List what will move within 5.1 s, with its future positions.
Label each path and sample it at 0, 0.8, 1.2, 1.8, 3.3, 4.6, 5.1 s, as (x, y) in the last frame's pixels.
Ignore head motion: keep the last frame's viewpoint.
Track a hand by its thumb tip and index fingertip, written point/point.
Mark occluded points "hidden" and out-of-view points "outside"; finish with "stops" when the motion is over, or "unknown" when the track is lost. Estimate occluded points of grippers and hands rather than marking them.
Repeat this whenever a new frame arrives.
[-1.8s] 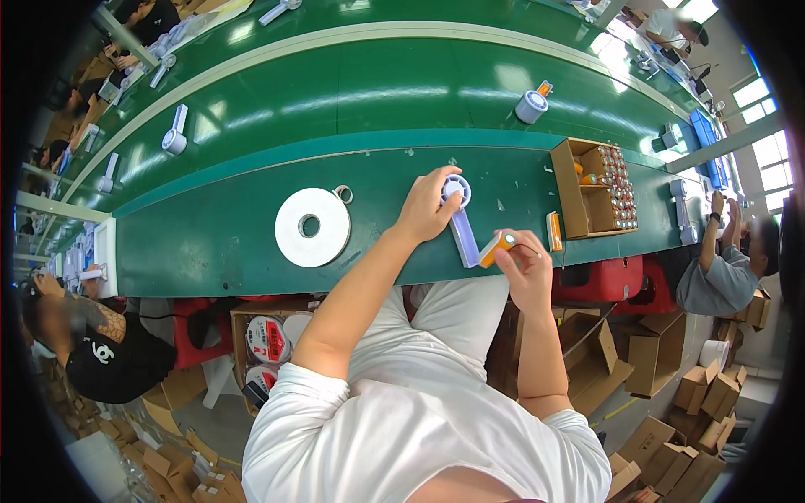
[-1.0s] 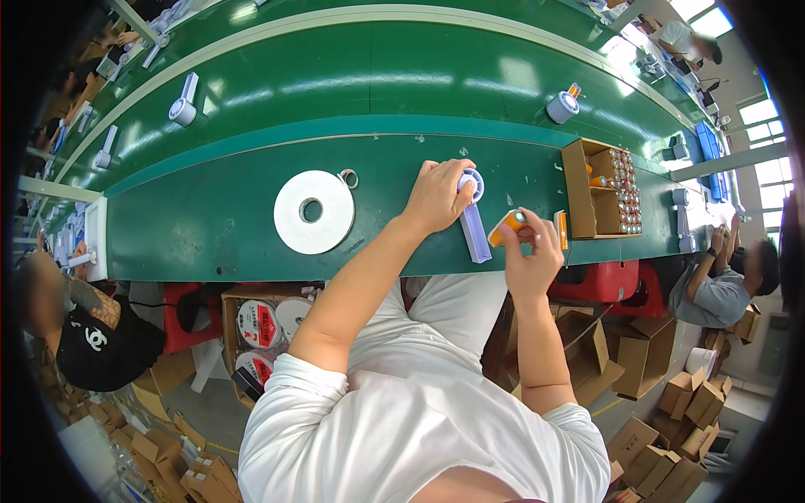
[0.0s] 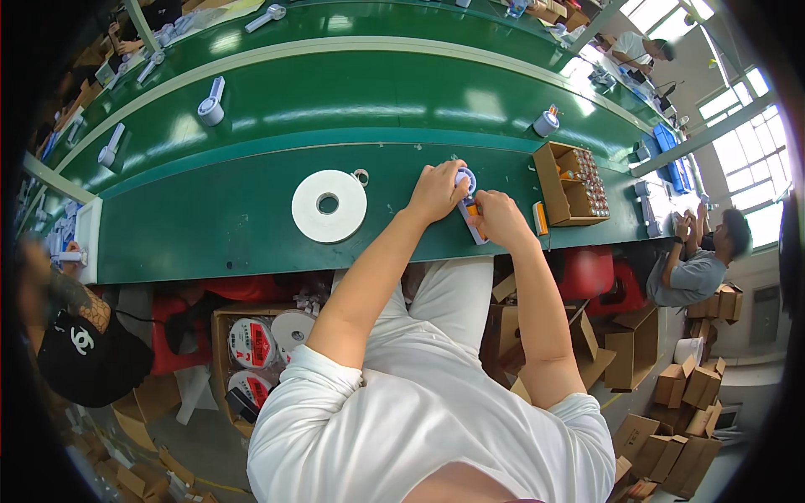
lavender handheld fan housing: (468, 201) (466, 197) (469, 175) (380, 77) (491, 78) stops
lavender handheld fan housing: (211, 104) (211, 104) (211, 104) (211, 104) (479, 191) (472, 193) (469, 197)
orange cylindrical battery: (475, 215) (472, 207) (479, 188) (393, 70) (502, 75) stops
left hand: (466, 181)/(463, 167) (468, 182)/(465, 169) (465, 190)/(451, 156) (357, 107)/(339, 80) (464, 193)/(463, 185) (468, 181)/(465, 170) (469, 183)/(466, 170)
right hand: (471, 218)/(481, 208) (466, 208)/(477, 214) (484, 199)/(489, 197) (490, 195)/(491, 206) (468, 226)/(475, 223) (533, 225)/(537, 230) (543, 217)/(535, 227)

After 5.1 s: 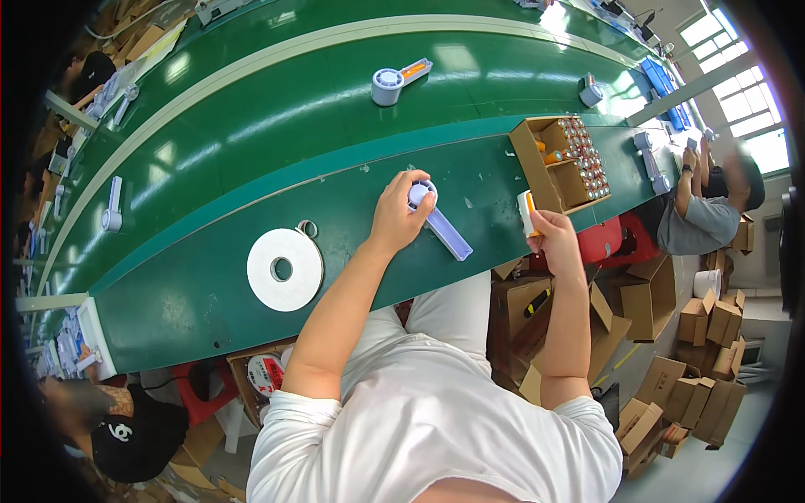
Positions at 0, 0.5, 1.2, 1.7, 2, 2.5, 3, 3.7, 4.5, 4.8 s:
lavender handheld fan housing: (435, 218) (422, 199) (435, 220) (432, 219) (430, 213) (429, 214) (430, 204) (331, 106) (385, 130) (385, 130)
orange cylindrical battery: (528, 214) (473, 249) (466, 226) (448, 236) (438, 230) (441, 232) (443, 220) (346, 89) (404, 101) (404, 101)
left hand: (433, 197)/(427, 179) (459, 256)/(460, 230) (443, 216)/(430, 168) (431, 199)/(430, 169) (437, 198)/(433, 170) (439, 203)/(437, 174) (434, 201)/(421, 162) (332, 128)/(299, 100) (321, 258)/(296, 247) (312, 263)/(271, 249)
right hand: (532, 213)/(524, 224) (494, 231)/(468, 259) (476, 231)/(487, 208) (457, 238)/(462, 217) (449, 240)/(450, 220) (455, 240)/(456, 226) (451, 219)/(454, 214) (465, 210)/(465, 215) (525, 131)/(523, 129) (531, 125)/(533, 121)

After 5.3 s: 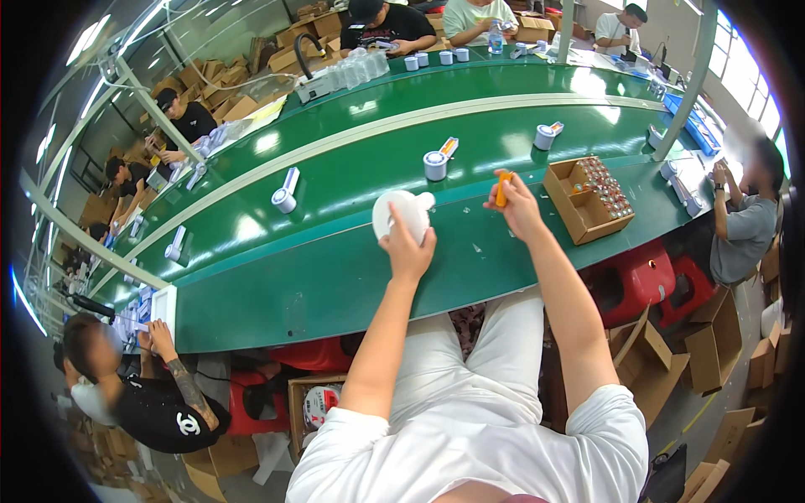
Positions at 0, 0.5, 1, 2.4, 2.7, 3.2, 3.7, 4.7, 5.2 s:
lavender handheld fan housing: (286, 192) (286, 192) (286, 192) (286, 192) (286, 192) (315, 173) (432, 237) (409, 257) (406, 256)
orange cylindrical battery: (502, 191) (437, 237) (439, 226) (479, 201) (501, 233) (492, 230) (513, 226) (411, 264) (410, 265)
white foam tape roll: (400, 218) (395, 220) (398, 220) (374, 234) (305, 275) (291, 276) stops
left hand: (429, 235)/(387, 207) (430, 236)/(396, 206) (427, 245)/(405, 207) (408, 249)/(386, 219) (337, 268)/(312, 258) (333, 185)/(318, 173) (422, 246)/(437, 240) (425, 233)/(434, 225) (430, 236)/(439, 230)
right hand: (505, 180)/(497, 173) (434, 240)/(439, 242) (445, 226)/(441, 217) (494, 196)/(490, 199) (516, 232)/(512, 224) (513, 238)/(511, 228) (531, 227)/(524, 220) (452, 268)/(452, 243) (452, 277)/(451, 266)

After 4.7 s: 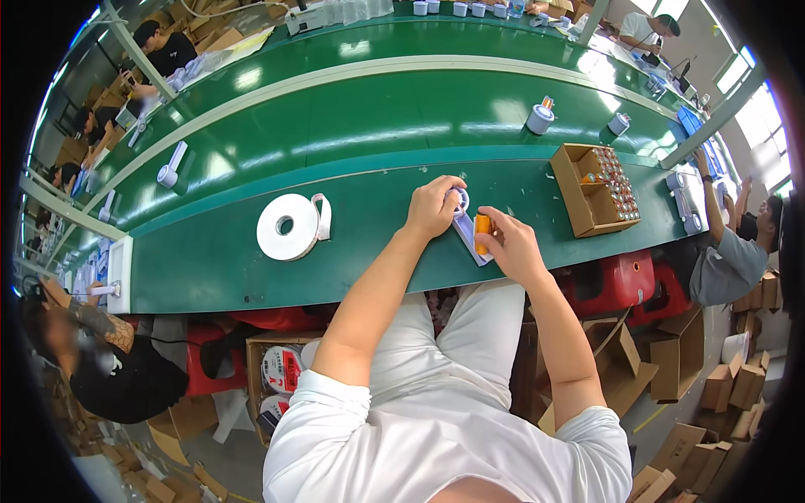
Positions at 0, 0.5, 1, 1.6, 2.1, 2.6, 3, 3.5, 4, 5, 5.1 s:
lavender handheld fan housing: (464, 223) (463, 221) (459, 223) (472, 169) (489, 104) stops
orange cylindrical battery: (482, 234) (468, 233) (465, 237) (487, 158) (501, 93) stops
orange cylindrical battery: hidden hidden hidden hidden hidden hidden (583, 182) (500, 206) (503, 199) (528, 207) (529, 207)
white foam tape roll: (288, 226) (288, 226) (288, 226) (288, 226) (288, 226) (288, 226) (288, 226) (288, 226) (288, 226) (361, 172) (370, 161)
left hand: (452, 193)/(461, 186) (458, 197)/(467, 191) (460, 194)/(467, 191) (467, 197)/(459, 164) (486, 169)/(481, 146) (499, 213)/(503, 201) (500, 212)/(504, 202) (506, 211)/(504, 192) (502, 202)/(500, 185) (388, 179)/(341, 152) (401, 167)/(355, 139)
right hand: (481, 235)/(484, 209) (475, 245)/(474, 233) (487, 253)/(483, 225) (518, 215)/(519, 217) (519, 216)/(519, 219) (552, 198)/(552, 197) (587, 173)/(593, 171) (520, 192)/(516, 192) (513, 197)/(516, 185) (536, 198)/(529, 189) (533, 198)/(528, 191)

